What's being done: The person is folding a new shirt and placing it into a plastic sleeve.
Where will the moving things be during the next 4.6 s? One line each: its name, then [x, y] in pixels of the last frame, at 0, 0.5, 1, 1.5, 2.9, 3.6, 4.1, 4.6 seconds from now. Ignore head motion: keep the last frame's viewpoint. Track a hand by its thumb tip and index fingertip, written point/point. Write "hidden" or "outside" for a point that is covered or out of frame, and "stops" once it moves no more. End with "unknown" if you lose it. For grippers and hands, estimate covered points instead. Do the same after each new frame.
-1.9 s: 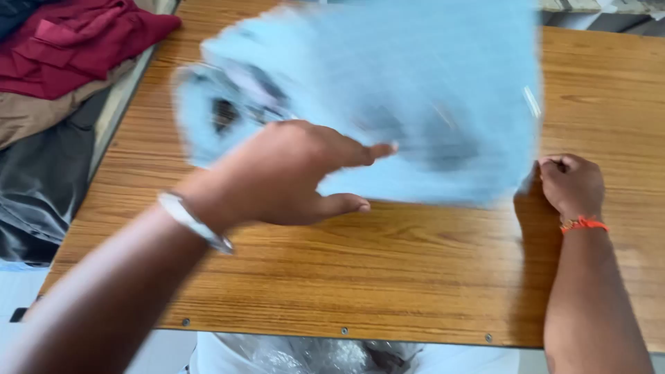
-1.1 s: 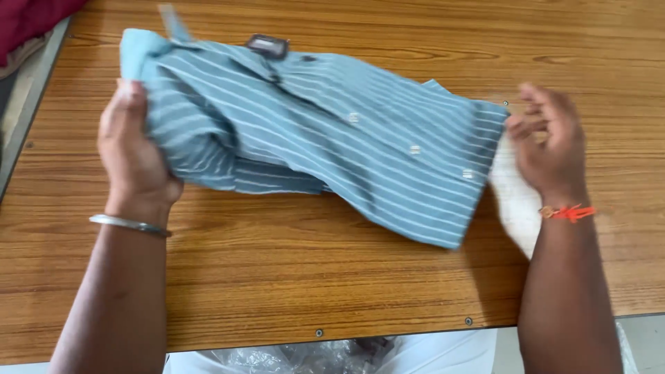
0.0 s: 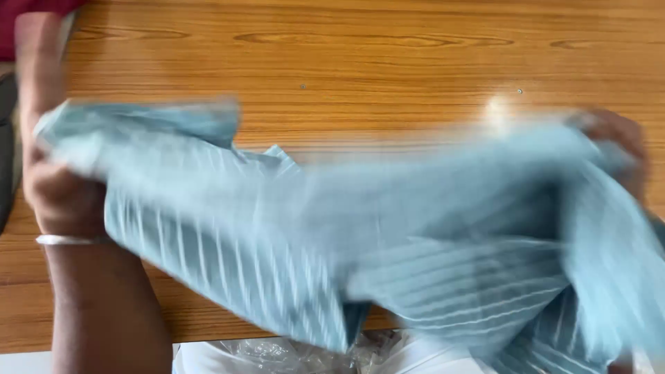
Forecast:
light blue striped shirt: [353, 223] [325, 174] [330, 185] [312, 200] [355, 202] [347, 197] [339, 233] [337, 213]
left hand: [151, 101]/[104, 32] [189, 146]/[153, 69] [222, 165]/[242, 160] [84, 98]/[91, 91] [211, 168]/[169, 108] [236, 176]/[218, 116] [203, 188]/[184, 174] [229, 149]/[193, 115]
right hand: [543, 109]/[531, 111] [442, 181]/[445, 110] [437, 197]/[432, 135] [518, 205]/[498, 206] [448, 169]/[453, 180] [447, 167]/[457, 136] [450, 166]/[488, 194] [460, 170]/[496, 159]

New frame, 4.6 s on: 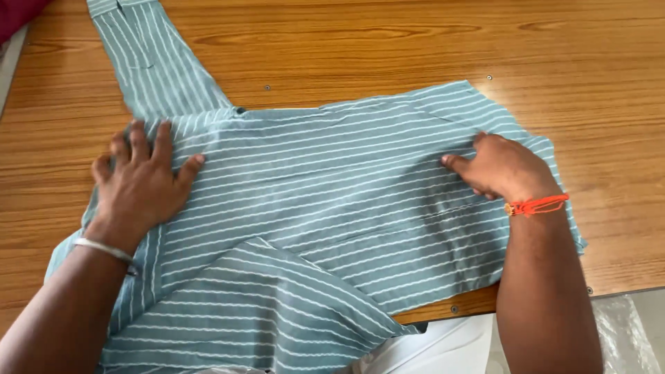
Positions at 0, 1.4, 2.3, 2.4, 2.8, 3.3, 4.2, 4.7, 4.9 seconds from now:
light blue striped shirt: [317, 213] [298, 164] [302, 192] [303, 181] [299, 174] [300, 178] [298, 176] [299, 185] [300, 186]
left hand: [198, 155]/[159, 122] [211, 264]/[226, 254] [165, 143]/[141, 110] [169, 128]/[144, 99] [173, 129]/[148, 98] [174, 129]/[151, 101] [170, 129]/[148, 102] stops
right hand: [441, 161]/[479, 146] [438, 145]/[447, 126] [438, 174]/[449, 152] [440, 177]/[447, 147] [433, 182]/[445, 142] [434, 171]/[442, 144] [490, 204]/[486, 179] [434, 234]/[427, 223] [429, 224]/[423, 211]

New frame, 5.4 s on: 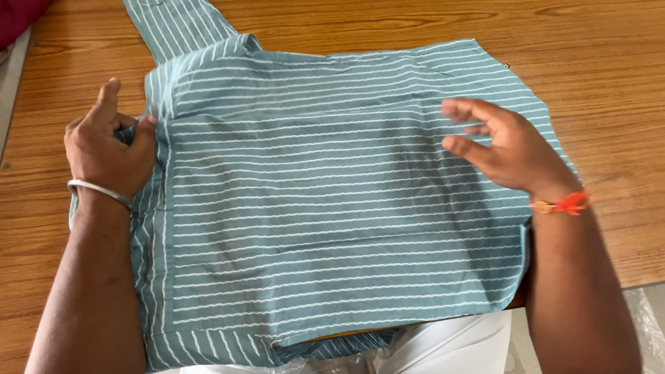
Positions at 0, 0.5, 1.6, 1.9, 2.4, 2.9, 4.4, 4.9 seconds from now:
light blue striped shirt: [317, 192] [333, 210] [310, 198] [298, 198] [301, 165] [311, 175] [308, 173] [312, 177]
left hand: [152, 120]/[120, 87] [211, 169]/[203, 172] [203, 102]/[159, 85] [209, 105]/[158, 81] [209, 74]/[160, 56] [226, 73]/[181, 50] [193, 78]/[146, 63] [169, 62]/[127, 57]
right hand: [446, 143]/[442, 106] [434, 157]/[451, 102] [455, 159]/[471, 159] [478, 202]/[455, 142] [479, 178]/[469, 155] [481, 189]/[486, 191] [461, 125]/[489, 105] [465, 129]/[489, 107]

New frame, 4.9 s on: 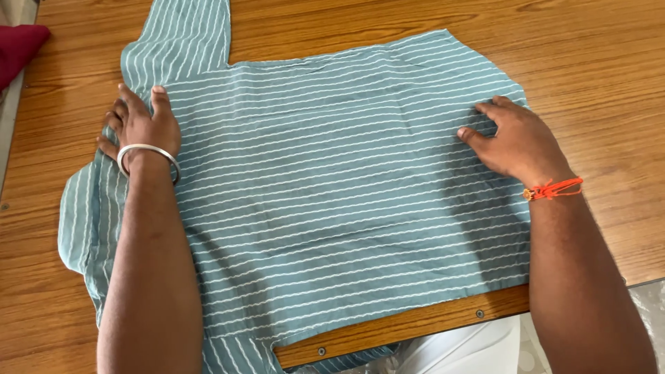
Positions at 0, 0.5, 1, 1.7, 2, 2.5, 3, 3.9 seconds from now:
light blue striped shirt: [306, 192] [305, 190] [305, 191] [306, 193] [304, 192] [302, 192] [300, 190] [289, 195]
left hand: [157, 88]/[117, 87] [165, 93]/[120, 87] [176, 107]/[137, 92] [190, 106]/[174, 91] [190, 107]/[172, 90] [190, 107]/[170, 92] [196, 108]/[166, 86] outside/[149, 345]
right hand: [458, 133]/[481, 108] [460, 134]/[481, 110] [461, 135]/[481, 109] [464, 137]/[483, 110] [462, 137]/[483, 111] [463, 137]/[483, 111] [463, 139]/[478, 107] [480, 244]/[474, 194]

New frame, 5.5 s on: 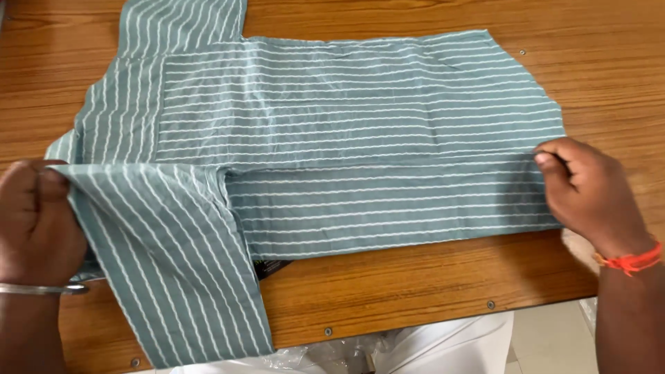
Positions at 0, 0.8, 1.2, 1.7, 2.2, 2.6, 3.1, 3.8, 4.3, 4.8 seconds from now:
light blue striped shirt: [306, 156] [311, 162] [325, 158] [328, 160] [322, 165] [318, 164] [311, 184] [314, 152] [320, 179] [333, 198]
right hand: [542, 156]/[541, 154] [587, 225]/[597, 229] outside/[341, 364] [308, 367]/[313, 353] outside outside/[457, 371] [634, 265]/[632, 252] [568, 151]/[587, 132] [512, 227]/[519, 176] [539, 92]/[544, 76]

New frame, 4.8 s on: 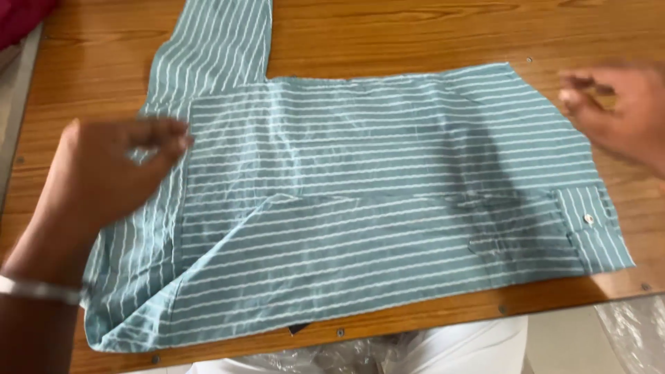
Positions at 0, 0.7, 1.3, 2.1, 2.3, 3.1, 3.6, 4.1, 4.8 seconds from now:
light blue striped shirt: [348, 203] [352, 190] [343, 213] [347, 212] [335, 207] [332, 209] [343, 210] [333, 205] [342, 200]
left hand: [189, 145]/[180, 128] [155, 48]/[139, 35] [112, 148]/[110, 124] [227, 98]/[174, 48] [278, 66]/[223, 29] [375, 190]/[384, 126] [261, 188]/[254, 151] [264, 167]/[252, 127] [278, 174]/[246, 118]
right hand: [562, 95]/[568, 78] [521, 54]/[532, 50] [575, 158]/[577, 154] [540, 183]/[539, 143] [537, 182]/[536, 143] [541, 177]/[543, 148] [564, 132]/[565, 133] [643, 118]/[642, 123] [632, 162]/[650, 153]

